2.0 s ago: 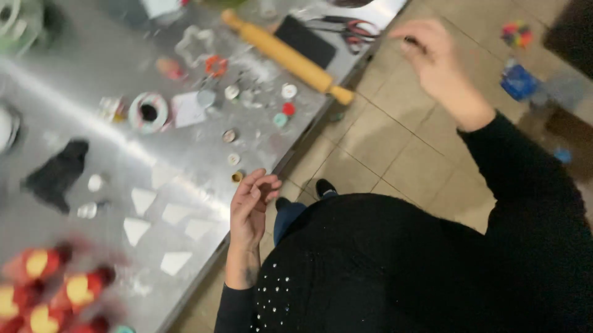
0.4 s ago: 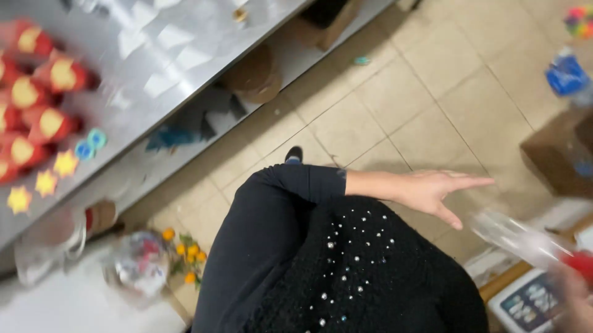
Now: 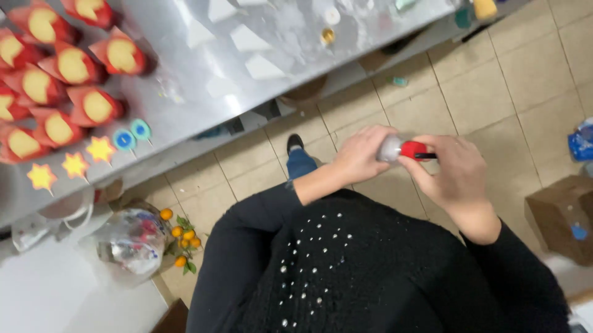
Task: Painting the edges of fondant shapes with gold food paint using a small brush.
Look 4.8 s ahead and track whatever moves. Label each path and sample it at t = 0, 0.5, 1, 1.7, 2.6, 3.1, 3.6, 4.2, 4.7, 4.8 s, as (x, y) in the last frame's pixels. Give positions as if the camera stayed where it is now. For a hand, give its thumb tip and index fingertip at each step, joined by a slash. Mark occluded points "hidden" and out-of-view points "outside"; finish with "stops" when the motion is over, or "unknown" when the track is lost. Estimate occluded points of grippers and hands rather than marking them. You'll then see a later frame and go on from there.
clear plastic bottle: (387, 148) (360, 110) (380, 49) (382, 58) (384, 37) (384, 30) (390, 27) stops
red bottle cap: (413, 151) (380, 109) (397, 37) (407, 30) (435, 38) (427, 44) (421, 47) (421, 50) stops
small black paintbrush: (425, 155) (389, 122) (401, 53) (419, 27) (460, 32) (450, 40) (444, 44) (442, 47) stops
left hand: (391, 167)/(397, 137) (364, 132)/(374, 97) (387, 81)/(385, 42) (386, 84)/(390, 45) (369, 62)/(385, 24) (363, 53)/(382, 16) (362, 47)/(380, 16) stops
right hand: (402, 156)/(419, 141) (392, 134)/(368, 108) (424, 34)/(391, 41) (415, 53)/(397, 15) (431, 57)/(434, 26) (420, 61)/(427, 34) (417, 62)/(424, 38) (416, 65)/(423, 42) stops

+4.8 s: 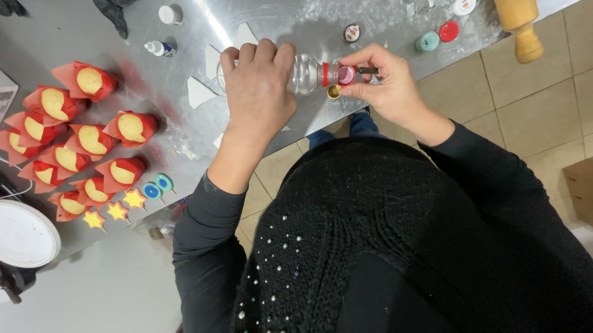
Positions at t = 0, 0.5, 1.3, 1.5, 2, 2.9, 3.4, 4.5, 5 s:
clear plastic bottle: (294, 74) (294, 75) (296, 75) (295, 74) (297, 57) (275, 30) (275, 30) hidden hidden
red bottle cap: (346, 75) (346, 75) (348, 77) (348, 76) (359, 70) (358, 70) (360, 66) (335, 76) (330, 77)
small black paintbrush: (368, 70) (369, 71) (369, 72) (370, 70) (384, 67) (386, 66) (388, 63) (353, 72) (345, 74)
left hand: (275, 83)/(285, 59) (274, 81)/(285, 60) (276, 82)/(287, 61) (276, 85)/(287, 61) (308, 79)/(302, 39) (290, 54)/(259, 34) (326, 77)/(319, 56) (328, 90)/(315, 69) (328, 90)/(316, 72)
right hand: (342, 91)/(346, 66) (342, 93)/(346, 66) (344, 93)/(348, 67) (344, 92)/(349, 67) (353, 89)/(359, 60) (355, 87)/(362, 58) (357, 84)/(362, 55) (343, 87)/(338, 69) (343, 86)/(334, 70)

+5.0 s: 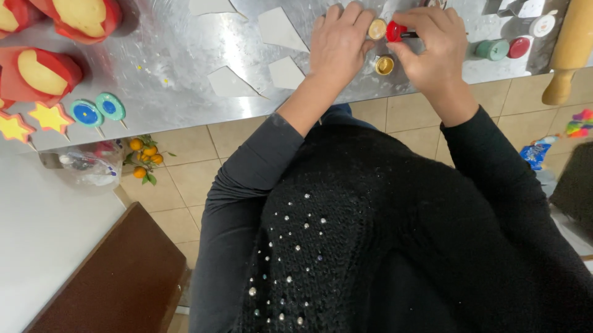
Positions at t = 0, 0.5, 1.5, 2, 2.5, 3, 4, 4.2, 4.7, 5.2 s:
red bottle cap: (395, 31) (392, 31) (390, 32) (391, 29) (411, 44) (398, 49) stops
small black paintbrush: (410, 35) (405, 33) (400, 36) (406, 31) (428, 46) (464, 50) (409, 84) (409, 83) (412, 71) (428, 59)
small round lid with gold inside: (377, 30) (375, 30) (375, 32) (374, 32) (383, 34) (373, 43) stops
small open jar of gold paint: (384, 65) (384, 65) (384, 65) (384, 65) (384, 65) (384, 65) (370, 78) (371, 76) (369, 75) (365, 74)
left hand: (372, 46)/(373, 18) (371, 46)/(372, 18) (369, 47)/(371, 16) (368, 48)/(371, 17) (368, 52)/(374, 20) (348, 80)/(353, 55) (369, 88)/(368, 64) (371, 87)/(369, 64) (371, 86)/(368, 63) (368, 86)/(364, 64)
right hand: (397, 49)/(401, 24) (398, 50)/(398, 27) (398, 47)/(391, 26) (399, 46)/(395, 23) (406, 58)/(420, 37) (475, 67)/(465, 51) (403, 84)/(405, 79) (405, 82)/(406, 76) (417, 70)/(411, 66) (439, 57)/(432, 53)

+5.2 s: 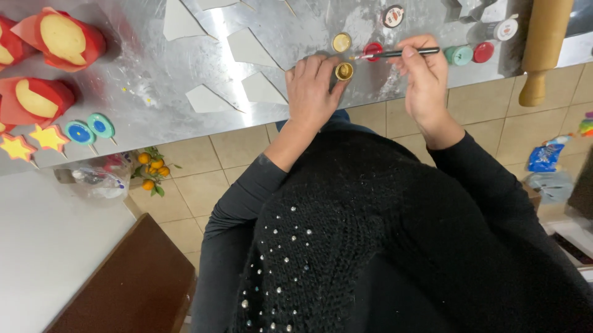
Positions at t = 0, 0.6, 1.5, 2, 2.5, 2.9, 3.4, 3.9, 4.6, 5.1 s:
red bottle cap: (372, 51) (372, 51) (372, 51) (372, 51) (372, 51) (370, 42) (365, 53) (344, 36) hidden hidden
small black paintbrush: (400, 53) (382, 47) (364, 49) (366, 52) (376, 36) (385, 20) (395, 16) (396, 28) (394, 35) (393, 34)
small round lid with gold inside: (342, 43) (342, 43) (338, 33) (341, 34) (341, 34) (343, 29) stops
left hand: (345, 82)/(338, 61) (321, 71)/(323, 44) (338, 46)/(337, 20) (337, 46)/(336, 20) (336, 44)/(337, 17) (361, 67)/(359, 43) (363, 65)/(357, 47) (339, 50)/(337, 30) (347, 42)/(352, 27) (347, 41)/(357, 29)
right hand: (409, 50)/(404, 46) (381, 49)/(381, 46) (366, 59)/(362, 50) (367, 61)/(363, 53) (379, 47)/(376, 39) (388, 29)/(383, 16) (402, 25)/(397, 16) (398, 37)/(396, 28) (393, 45)/(390, 37) (391, 43)/(389, 35)

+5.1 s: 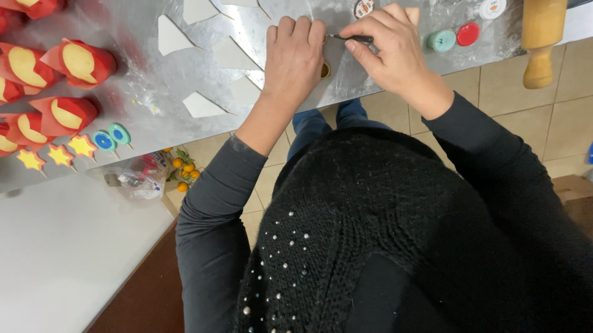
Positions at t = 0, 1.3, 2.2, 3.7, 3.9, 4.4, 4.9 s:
small black paintbrush: (353, 38) (356, 37) (344, 46) (342, 48) (312, 57) (248, 91) (229, 103)
small round lid with gold inside: (323, 33) (323, 33) (332, 37) (319, 42) (297, 50) (245, 76) (231, 83)
left hand: (312, 48)/(317, 36) (315, 27)/(304, 2) (326, 56)/(317, 28) (315, 57)/(303, 38) (292, 65)/(279, 47) (239, 92)/(225, 77) (226, 93)/(211, 82)
right hand: (352, 46)/(349, 39) (356, 47)/(351, 39) (348, 53)/(342, 47) (344, 54)/(337, 51) (314, 64)/(309, 61) (252, 96)/(245, 94) (234, 106)/(224, 105)

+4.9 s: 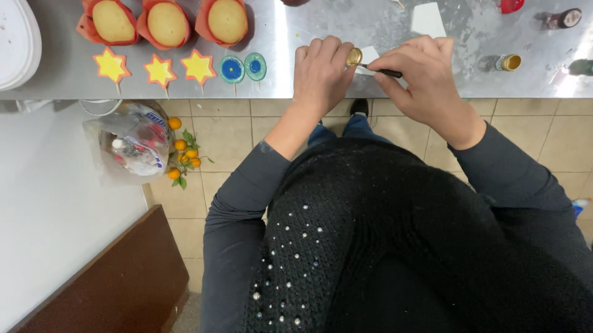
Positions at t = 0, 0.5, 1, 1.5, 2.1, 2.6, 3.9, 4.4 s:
small black paintbrush: (380, 70) (378, 69) (374, 65) (393, 44) (397, 51) (354, 69) (357, 64) (357, 58)
small round lid with gold inside: (354, 57) (352, 55) (349, 55) (344, 57) (337, 60) (316, 63) (309, 66) (309, 66)
left hand: (352, 65)/(354, 46) (347, 67)/(350, 44) (345, 65)/(347, 46) (342, 67)/(341, 48) (339, 100)/(336, 85) (320, 77)/(311, 52) (347, 109)/(346, 90) (354, 117)/(355, 84)
right hand: (381, 75)/(376, 71) (378, 76)/(374, 71) (375, 70)/(370, 67) (397, 44)/(393, 39) (400, 53)/(396, 46) (355, 77)/(349, 70) (359, 71)/(354, 64) (359, 64)/(352, 58)

